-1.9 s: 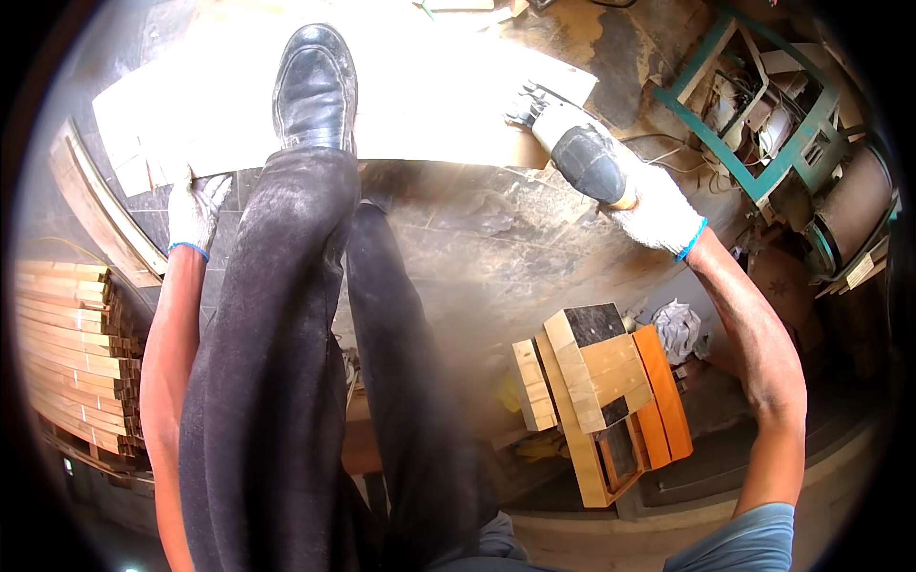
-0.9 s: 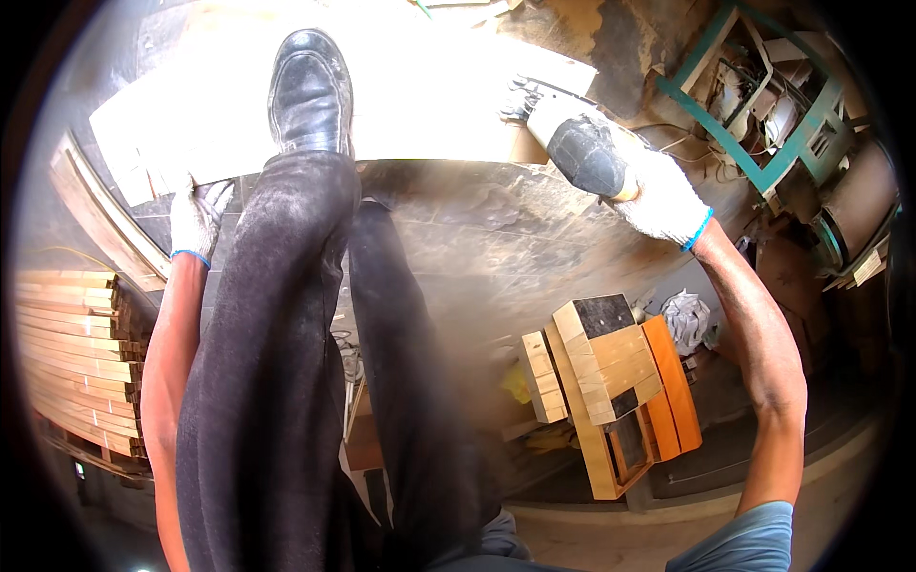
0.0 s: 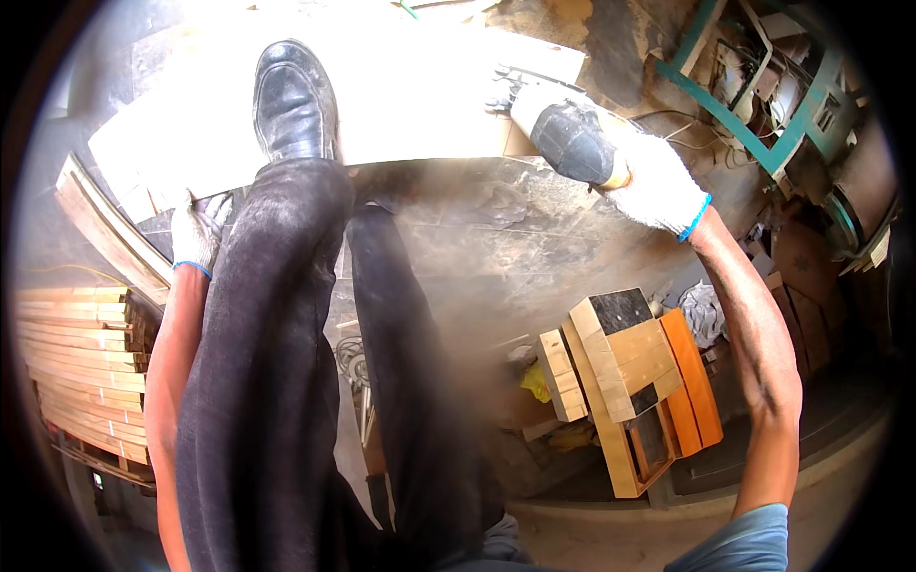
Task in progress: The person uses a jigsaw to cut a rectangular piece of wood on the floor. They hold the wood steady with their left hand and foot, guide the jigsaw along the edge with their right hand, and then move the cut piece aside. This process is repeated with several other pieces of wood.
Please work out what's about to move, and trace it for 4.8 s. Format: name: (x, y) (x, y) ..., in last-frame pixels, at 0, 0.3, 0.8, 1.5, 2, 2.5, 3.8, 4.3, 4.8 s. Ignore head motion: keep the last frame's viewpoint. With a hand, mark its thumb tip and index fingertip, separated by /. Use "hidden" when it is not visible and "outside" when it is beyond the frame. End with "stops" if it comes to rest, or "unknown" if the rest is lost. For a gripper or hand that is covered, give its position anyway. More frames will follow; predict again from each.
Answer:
orange and grey jigsaw: (565, 132) (556, 134) (562, 133) (554, 202) (507, 285) (532, 267) (486, 314) (464, 309) (485, 296)
pale wooden board with notch: (336, 97) (335, 98) (337, 95) (337, 85) (318, 85) (320, 78) (353, 90) (215, 1) (296, 54)
left hand: (180, 187)/(199, 180) (179, 188)/(197, 181) (182, 186)/(201, 176) (180, 179)/(200, 168) (206, 173)/(227, 159) (209, 177)/(231, 172) (436, 34)/(415, 15) unknown
right hand: (592, 178)/(586, 119) (589, 178)/(580, 120) (586, 176)/(580, 127) (584, 256)/(587, 225) (514, 340)/(524, 306) (524, 309)/(530, 295) (474, 348)/(479, 343) (453, 341)/(458, 334) (472, 327)/(477, 323)

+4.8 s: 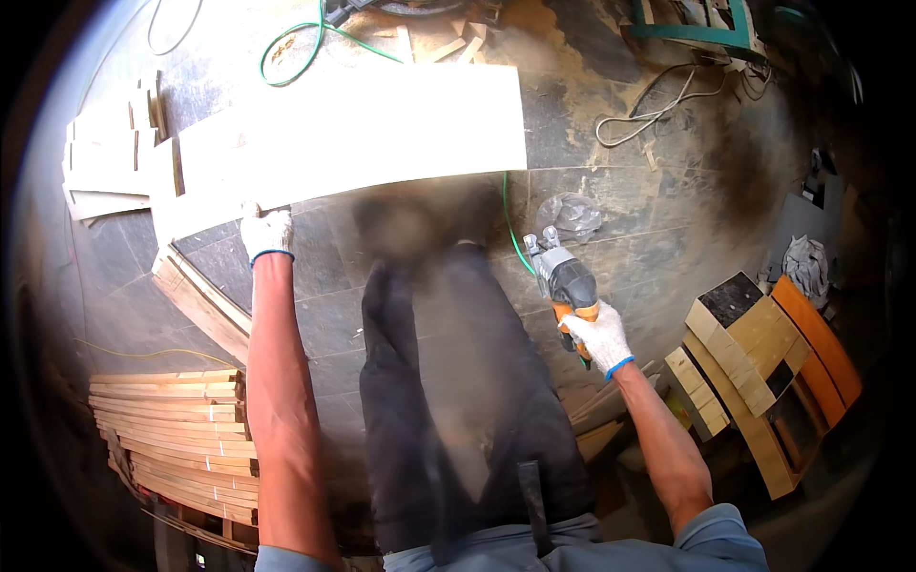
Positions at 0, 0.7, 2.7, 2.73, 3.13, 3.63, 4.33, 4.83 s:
orange and grey jigsaw: (567, 283) (599, 247) (510, 85) (511, 83) (516, 82) (510, 92) (511, 82) (507, 78)
pale wooden board with notch: (343, 132) (329, 144) (355, 157) (358, 156) (378, 141) (378, 146) stops
left hand: (241, 202)/(243, 189) (274, 216)/(287, 215) (293, 206)/(302, 203) (296, 206)/(303, 203) (288, 199)/(293, 196) (280, 197)/(295, 202) (283, 206)/(291, 203) (287, 198)/(300, 201)
right hand: (562, 315)/(569, 314) (606, 295)/(610, 275) (569, 74)/(532, 71) (572, 72)/(531, 68) (573, 80)/(538, 71) (563, 82)/(534, 84) (558, 64)/(529, 73) (546, 61)/(525, 65)

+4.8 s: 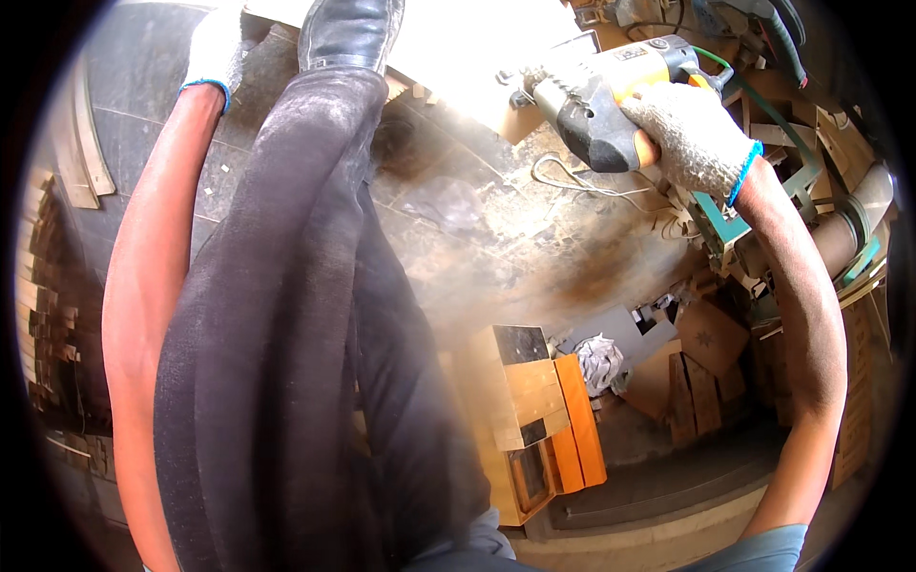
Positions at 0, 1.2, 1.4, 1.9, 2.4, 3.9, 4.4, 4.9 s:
orange and grey jigsaw: (601, 103) (586, 119) (581, 121) (586, 124) (575, 126) (559, 140) (552, 143) (544, 141)
pale wooden board with notch: (379, 17) (366, 20) (366, 24) (369, 19) (360, 18) stops
left hand: outside/(247, 2) outside/(240, 2) outside/(238, 0) outside outside outside/(237, 8) (227, 8)/(239, 12) (227, 8)/(232, 13)
right hand: (646, 134)/(628, 115) (628, 160)/(613, 134) (622, 160)/(609, 137) (623, 161)/(610, 138) (619, 167)/(603, 142) (585, 183)/(588, 132) (571, 190)/(581, 140) (568, 189)/(573, 145)

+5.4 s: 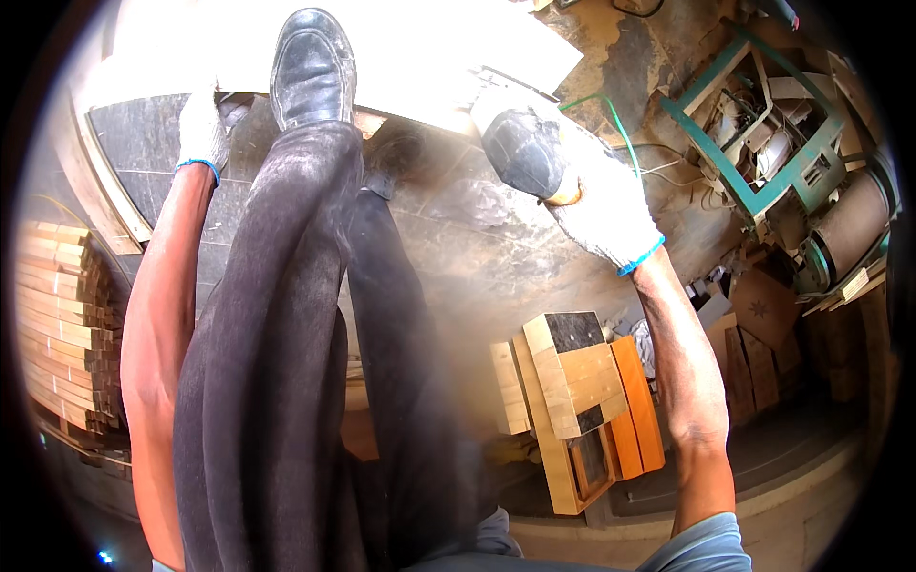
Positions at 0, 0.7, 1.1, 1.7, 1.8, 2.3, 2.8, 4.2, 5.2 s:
orange and grey jigsaw: (524, 143) (520, 133) (513, 129) (503, 271) (496, 286) (449, 294) (440, 266) hidden hidden
pale wooden board with notch: (332, 46) (317, 10) (311, 5) (320, 6) (323, 8) (296, 0) hidden hidden hidden
knotty wooden board with pencil lines: (90, 179) (90, 179) (90, 179) (90, 179) (90, 179) (90, 179) (90, 179) (98, 172) (71, 193)
left hand: (210, 78)/(227, 75) (208, 56)/(222, 54) (204, 58)/(215, 53) (207, 64)/(210, 55) (210, 64)/(221, 55) (192, 60)/(202, 50) unknown
right hand: (551, 190)/(553, 136) (552, 169)/(549, 148) (548, 166)/(544, 143) (516, 325)/(526, 299) (501, 336)/(512, 312) (445, 357)/(467, 317) (443, 323)/(461, 294) (268, 341)/(273, 341) (333, 378)/(335, 376)

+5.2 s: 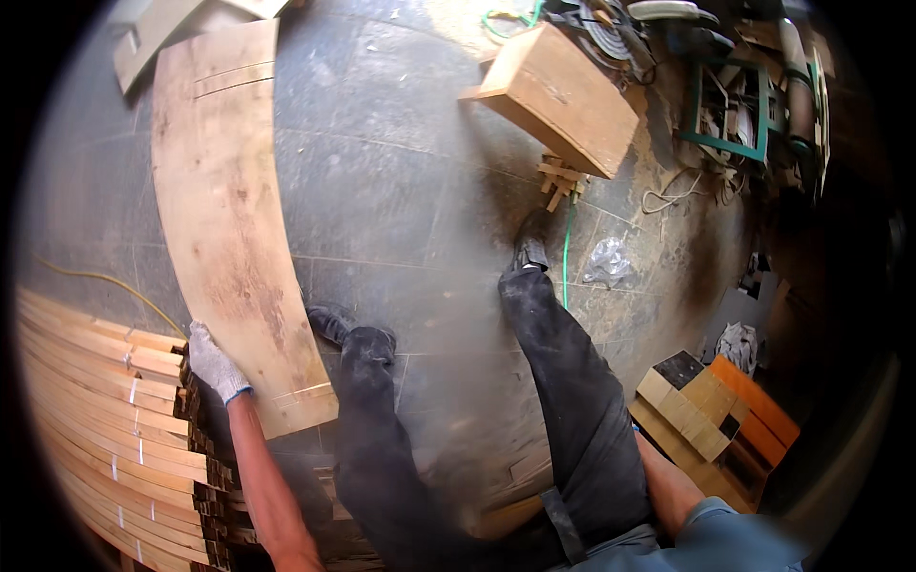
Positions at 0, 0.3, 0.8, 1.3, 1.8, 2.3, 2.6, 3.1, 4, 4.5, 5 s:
orange and grey jigsaw: hidden hidden (635, 349) (710, 286) (717, 226) (712, 321) (714, 300) (722, 279) (740, 286) (707, 204) (695, 209)
knotty wooden board with pencil lines: (229, 229) (486, 161) (554, 151) (562, 145) (560, 149) (567, 136) (577, 125) (574, 129) (574, 129) (574, 129) (548, 140)
green power cord: (565, 257) (565, 257) (565, 257) (565, 257) (565, 257) (565, 257) (565, 257) (609, 268) (682, 232) (704, 246) (704, 246)
left hand: (198, 322)/(207, 319) (353, 167)/(344, 182) (517, 92)/(486, 91) (513, 110)/(491, 93) (507, 191)/(511, 204) (529, 135)/(519, 136) (567, 179)/(549, 171) (636, 242)/(631, 238) (653, 241)/(649, 237) (484, 202)/(465, 201) (406, 169)/(397, 176)
right hand: (597, 417)/(594, 418) (590, 406)/(584, 408) (639, 372)/(637, 367) (720, 315)/(716, 305) (731, 249)/(724, 248) (718, 341)/(716, 337) (731, 325)/(724, 321) (742, 305)/(734, 303) (765, 311)/(753, 301) (715, 228)/(709, 221) (700, 227)/(698, 229)

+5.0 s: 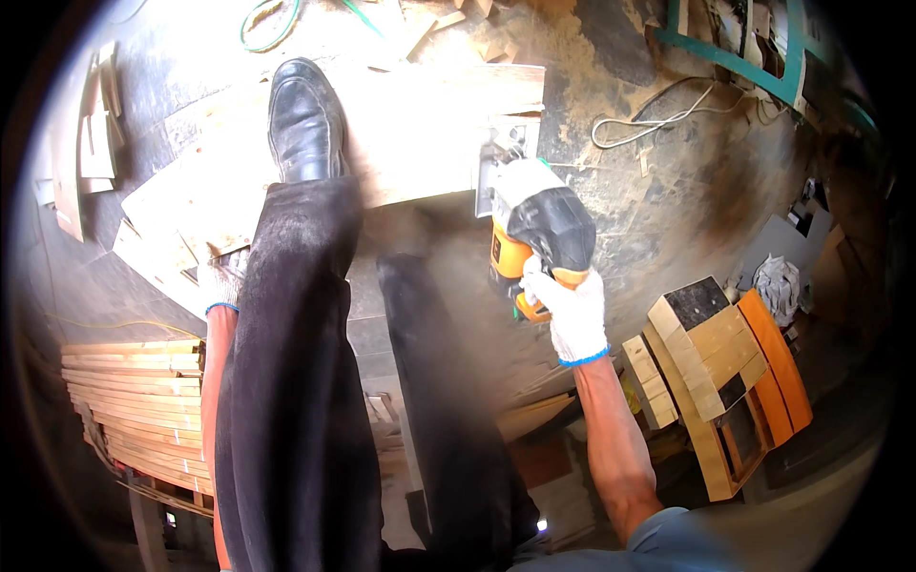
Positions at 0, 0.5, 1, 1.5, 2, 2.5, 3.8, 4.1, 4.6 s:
orange and grey jigsaw: (537, 226) (523, 185) (526, 177) (527, 163) (539, 152) (533, 151) (527, 148) stops
left hand: (222, 254)/(229, 246) (208, 244)/(218, 238) (211, 239)/(224, 232) stops
right hand: (529, 266)/(529, 267) (510, 218)/(510, 224) (519, 222)/(523, 221) (532, 217)/(540, 201) (566, 202)/(564, 174) (562, 201)/(557, 172) (575, 186)/(571, 167) (574, 186)/(569, 167) (567, 188)/(563, 164)

